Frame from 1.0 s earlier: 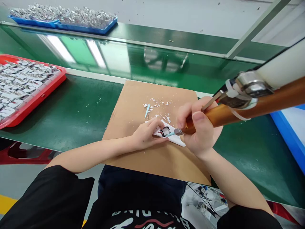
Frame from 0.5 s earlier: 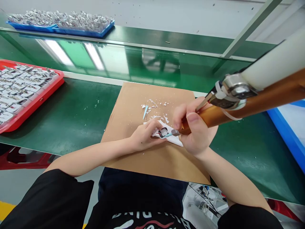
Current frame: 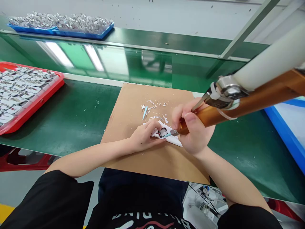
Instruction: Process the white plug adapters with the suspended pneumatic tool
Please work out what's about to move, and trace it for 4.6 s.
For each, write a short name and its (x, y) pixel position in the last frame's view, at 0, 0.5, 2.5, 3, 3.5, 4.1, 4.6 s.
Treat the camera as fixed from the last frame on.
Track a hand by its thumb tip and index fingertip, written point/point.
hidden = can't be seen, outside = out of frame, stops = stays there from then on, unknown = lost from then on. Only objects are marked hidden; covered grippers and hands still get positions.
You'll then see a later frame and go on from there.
orange pneumatic dispensing tool: (247, 104) (246, 104) (222, 98) (196, 111) (202, 100) (207, 118) (231, 130)
white plug adapter: (162, 132) (162, 133) (164, 107) hidden hidden (135, 99) (135, 99)
left hand: (166, 140)/(160, 131) (162, 138)/(162, 129) (155, 110)/(155, 104) unknown
right hand: (186, 111)/(185, 122) (188, 111)/(184, 120) (183, 109)/(182, 118) (169, 130)/(175, 129) (170, 126)/(174, 122) (165, 144)/(167, 138) (189, 147)/(186, 141)

